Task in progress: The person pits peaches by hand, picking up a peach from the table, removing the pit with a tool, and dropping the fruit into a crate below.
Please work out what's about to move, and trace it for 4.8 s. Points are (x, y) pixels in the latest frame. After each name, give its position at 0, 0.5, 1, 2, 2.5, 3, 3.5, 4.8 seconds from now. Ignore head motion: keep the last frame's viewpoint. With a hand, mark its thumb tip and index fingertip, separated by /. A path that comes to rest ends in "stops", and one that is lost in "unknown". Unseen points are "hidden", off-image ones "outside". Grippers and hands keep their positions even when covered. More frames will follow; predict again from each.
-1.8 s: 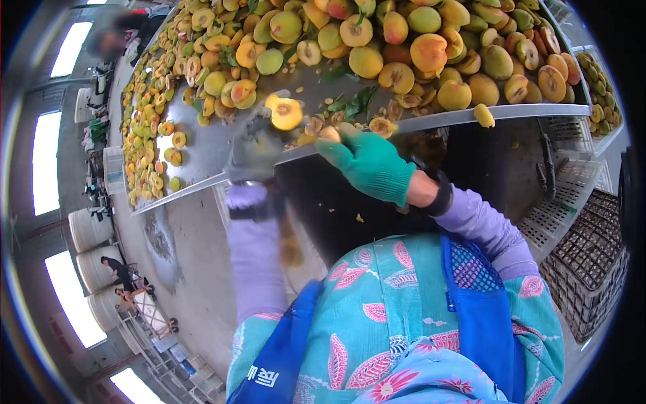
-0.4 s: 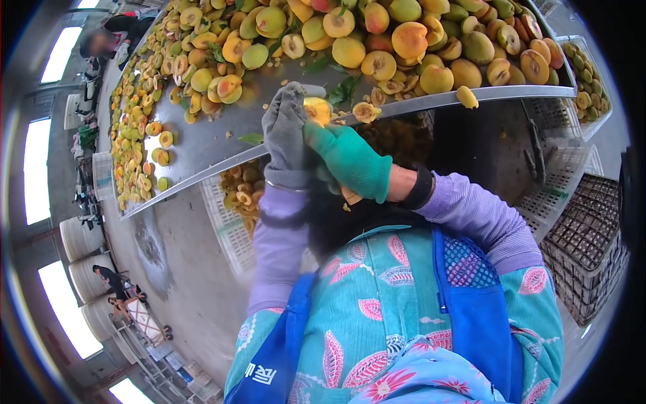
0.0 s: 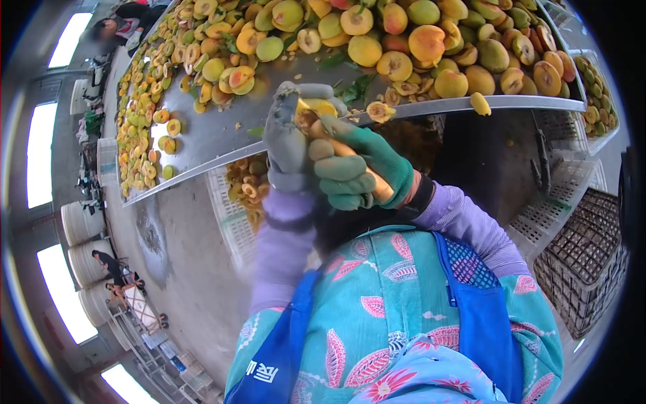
wooden-handled pitting knife: (348, 157) (365, 148) (311, 110) (357, 173) (378, 162) (380, 113) (342, 117) (365, 166)
yellow-red peach half: (241, 80) (241, 80) (281, 91) (326, 108) hidden hidden hidden hidden
peach half with leaves: hidden hidden hidden hidden hidden (327, 76) (325, 105) (351, 97)
left hand: (283, 91)/(321, 94) (246, 136)/(231, 132) (274, 83)/(278, 70) (306, 84)/(331, 90) (230, 151)/(224, 147) (321, 74)/(334, 62) (314, 91)/(323, 82) (342, 71)/(362, 83)
right hand: (330, 121)/(333, 152) (346, 114)/(344, 138) (306, 112)/(316, 120) (326, 122)/(323, 154) (356, 126)/(355, 149) (371, 112)/(370, 128) (336, 126)/(350, 121) (344, 109)/(341, 139)

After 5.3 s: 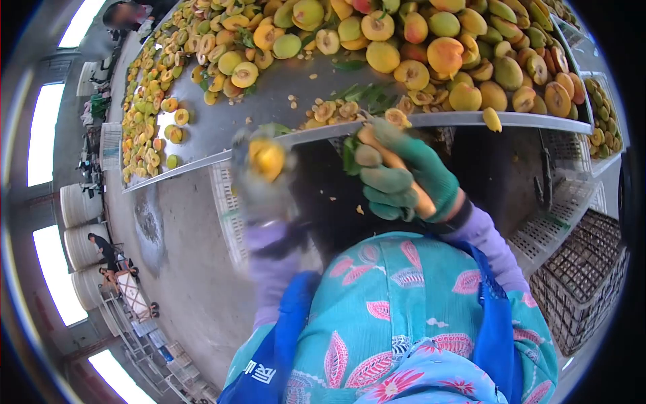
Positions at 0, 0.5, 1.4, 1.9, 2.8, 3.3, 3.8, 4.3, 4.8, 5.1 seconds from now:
wooden-handled pitting knife: (396, 168) (381, 161) (344, 126) (351, 129) (373, 188) (372, 179) (375, 165) (332, 96) (342, 126) (372, 175)
yellow peach half: (244, 75) (254, 70) (338, 108) (348, 112) (362, 114) (355, 123) hidden hidden hidden hidden
pale yellow peach half: hidden hidden hidden hidden hidden hidden hidden (314, 86) (343, 108) (359, 104)
left hand: (257, 137)/(276, 134) (263, 75)/(248, 65) (313, 97)/(328, 87) (325, 100)/(337, 91) (356, 85)/(368, 99) (350, 97)/(363, 110) (265, 70)/(255, 62) (298, 70)/(317, 61) (323, 80)/(341, 86) (348, 72)/(366, 88)
right hand: (377, 124)/(375, 158) (359, 119)/(357, 145) (336, 129)/(348, 139) (347, 137)/(352, 136) (352, 123)/(343, 150) (344, 132)/(347, 158) (360, 131)/(359, 154) (330, 107)/(349, 111) (334, 136)/(342, 128) (346, 119)/(342, 147)

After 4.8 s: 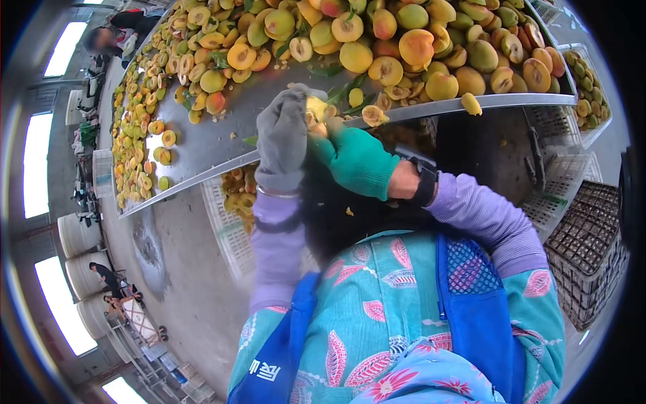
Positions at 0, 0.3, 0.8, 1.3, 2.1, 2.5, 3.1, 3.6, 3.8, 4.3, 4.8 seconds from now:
wooden-handled pitting knife: (318, 129) (352, 173) (371, 163) (357, 151) (323, 135) (325, 139) (332, 133) (371, 179) (371, 177) (351, 159) (314, 171)
pale yellow peach half: (317, 111) (333, 105) (246, 181) hidden hidden hidden hidden hidden hidden hidden hidden
red-blushed peach half: (215, 103) (215, 103) (215, 103) (225, 97) (315, 118) (321, 120) (329, 115) (350, 103) (350, 103) (342, 91) (303, 108)
left hand: (294, 87)/(313, 90) (317, 76)/(338, 89) (233, 155)/(241, 151) (229, 99)/(223, 99) (291, 111)/(304, 103) (293, 102)/(304, 105) (303, 109)/(310, 104) (326, 76)/(339, 81) (329, 74)/(341, 80) (324, 67)/(337, 72) (281, 119)/(282, 102)
right hand: (311, 139)/(319, 131) (320, 122)/(319, 149) (352, 129)/(351, 161) (331, 116)/(332, 140) (317, 143)/(328, 144) (316, 142)/(324, 149) (327, 148)/(332, 144) (340, 124)/(340, 146) (340, 112)/(342, 145) (324, 98)/(323, 131) (302, 134)/(302, 167)

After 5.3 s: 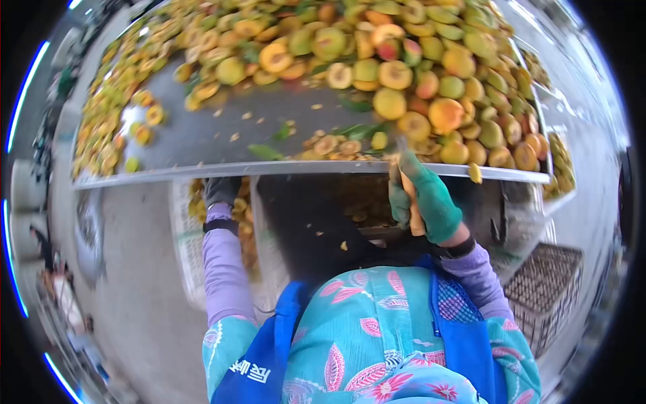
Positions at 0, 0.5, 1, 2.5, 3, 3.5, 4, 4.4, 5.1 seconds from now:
wooden-handled pitting knife: (411, 194) (444, 164) outside (378, 20) (389, 163) (384, 179) (382, 185) (377, 182) (390, 233)
yellow peach half: hidden hidden hidden (302, 143) (370, 163) (376, 168) (383, 177) (387, 171) (377, 159)
left hand: (238, 180)/(227, 172) (230, 199)/(227, 199) outside (306, 132)/(287, 120) (369, 159)/(370, 135) (370, 155)/(379, 144) (381, 157)/(383, 152) (382, 153)/(383, 146) (386, 128)/(386, 144)
right hand: (409, 153)/(395, 178) (437, 128)/(433, 140) (428, 1)/(434, 6) (366, 27)/(371, 36) (394, 163)/(375, 171) (384, 192)/(390, 188) (380, 198)/(386, 192) (376, 189)/(376, 184) (380, 167)/(361, 187)

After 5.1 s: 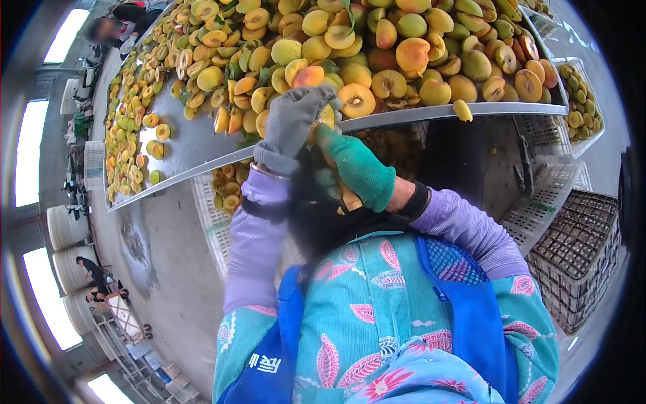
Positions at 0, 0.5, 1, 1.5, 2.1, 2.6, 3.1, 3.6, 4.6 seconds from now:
wooden-handled pitting knife: (346, 190) (334, 179) (354, 179) (303, 130) (314, 140) (322, 139) (329, 131) (348, 183) (353, 182)
orange peach half: (264, 123) (264, 123) (264, 123) (278, 131) (305, 125) (315, 123) (323, 123) (337, 119) hidden
yellow peach half: hidden hidden (256, 119) (256, 119) (256, 119) (256, 119) (256, 119) (256, 119) (244, 106)
left hand: (323, 86)/(333, 101) (310, 88)/(327, 101) (225, 155)/(227, 155) (258, 127)/(273, 109) (279, 114)/(297, 104) (296, 103)/(319, 104) (321, 108)/(334, 103) (340, 100)/(346, 115) (261, 112)/(251, 107)
right hand: (317, 126)/(307, 150) (312, 124)/(309, 154) (334, 145)/(332, 171) (297, 142)/(316, 138) (307, 150)/(323, 148) (311, 141)/(310, 155) (321, 133)/(323, 156) (325, 126)/(326, 154) (331, 143)/(333, 167)

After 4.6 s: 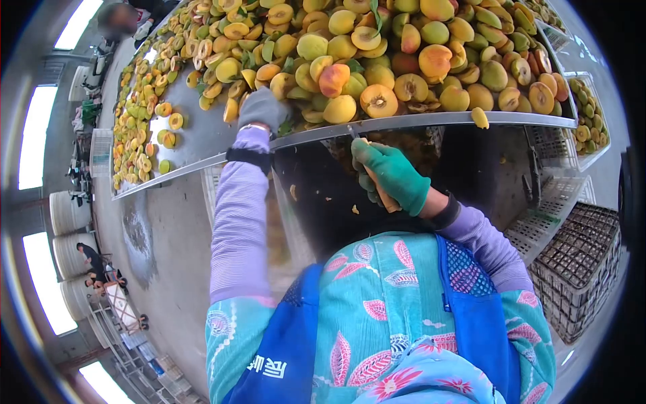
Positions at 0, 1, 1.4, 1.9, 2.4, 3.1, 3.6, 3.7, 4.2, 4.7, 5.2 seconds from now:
wooden-handled pitting knife: (376, 180) (340, 142) (362, 202) (394, 178) (332, 141) (343, 140) (353, 134) (364, 188) (368, 179) (390, 153) (377, 164)
yellow peach half: (264, 99) (337, 122) (343, 123) (241, 177) hidden hidden hidden hidden hidden hidden hidden
orange-yellow peach half: hidden (278, 105) (278, 105) (278, 105) (296, 115) (344, 124) (349, 120) (346, 112) (356, 103) (351, 110) (368, 105)
left hand: (282, 106)/(271, 100) (318, 107)/(335, 104) (317, 100)/(340, 102) (252, 163)/(251, 158) (288, 108)/(288, 99) (318, 105)/(334, 103) (329, 96)/(347, 100) (327, 90)/(343, 94) (341, 78)/(351, 80) (346, 93)/(354, 92) (353, 83)/(373, 98)
right hand: (358, 140)/(357, 164) (332, 144)/(333, 151) (334, 133)/(330, 161) (379, 145)/(379, 167) (331, 148)/(346, 148) (336, 147)/(349, 149) (344, 136)/(335, 146) (345, 128)/(333, 152) (350, 113)/(337, 135) (354, 116)/(354, 136) (360, 115)/(352, 140)

